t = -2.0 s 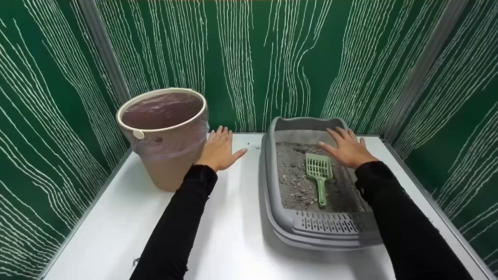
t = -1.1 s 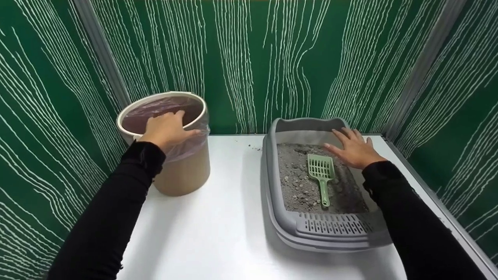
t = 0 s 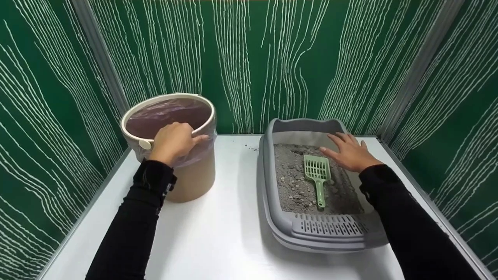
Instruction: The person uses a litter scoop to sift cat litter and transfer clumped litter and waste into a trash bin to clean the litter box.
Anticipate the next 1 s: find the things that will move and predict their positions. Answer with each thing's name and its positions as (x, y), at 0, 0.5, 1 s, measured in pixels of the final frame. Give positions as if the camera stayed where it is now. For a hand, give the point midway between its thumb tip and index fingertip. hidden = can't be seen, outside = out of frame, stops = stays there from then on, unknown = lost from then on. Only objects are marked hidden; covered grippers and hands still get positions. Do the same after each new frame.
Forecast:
beige trash bin with plastic liner: (173, 145) (185, 152) (205, 161)
left hand: (208, 141) (226, 150) (249, 161)

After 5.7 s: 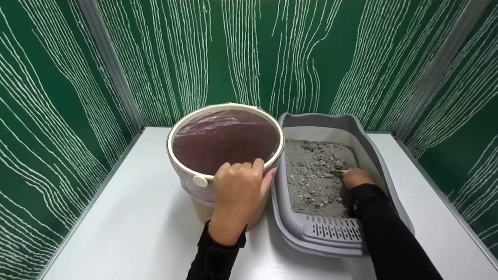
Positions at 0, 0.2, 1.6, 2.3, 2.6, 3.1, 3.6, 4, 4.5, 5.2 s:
green slotted litter scoop: hidden (342, 169) (343, 147) (340, 147) (338, 148) (336, 147) stops

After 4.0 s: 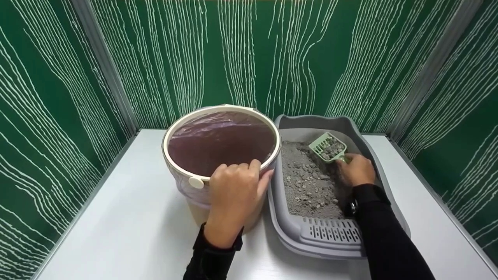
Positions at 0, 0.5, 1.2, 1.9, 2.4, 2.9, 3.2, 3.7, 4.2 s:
green slotted litter scoop: (331, 149) (330, 149) (329, 147) (328, 147) (330, 141) (326, 108) (293, 93) (251, 128) (247, 134)
right hand: (351, 156) (350, 155) (350, 154) (350, 154) (353, 147) (350, 115) (322, 101) (279, 126) (283, 128)

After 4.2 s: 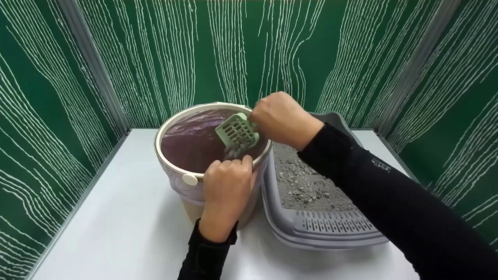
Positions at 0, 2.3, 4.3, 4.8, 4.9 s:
green slotted litter scoop: (240, 131) hidden hidden (317, 162) (318, 156)

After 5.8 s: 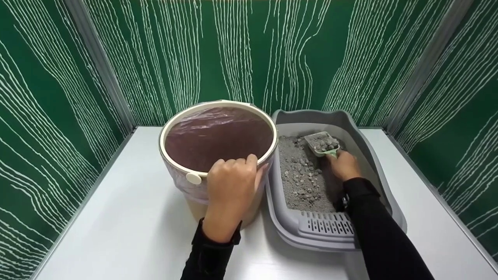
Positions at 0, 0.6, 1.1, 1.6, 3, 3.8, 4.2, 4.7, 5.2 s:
green slotted litter scoop: (324, 145) (326, 146) (325, 145) (324, 144) (324, 141) (323, 143) (322, 142) (324, 142) (328, 126)
right hand: (342, 156) (343, 154) (343, 154) (344, 152) (342, 150) (344, 150) (343, 149) (343, 149) (348, 133)

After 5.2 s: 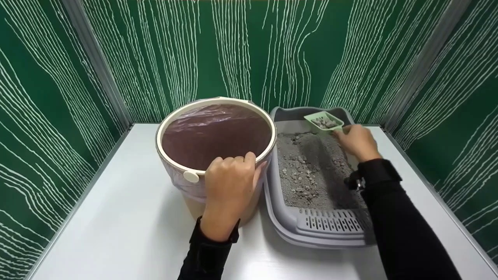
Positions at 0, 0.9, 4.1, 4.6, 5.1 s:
green slotted litter scoop: (327, 123) (256, 121) hidden hidden hidden
right hand: (347, 130) (285, 120) unknown

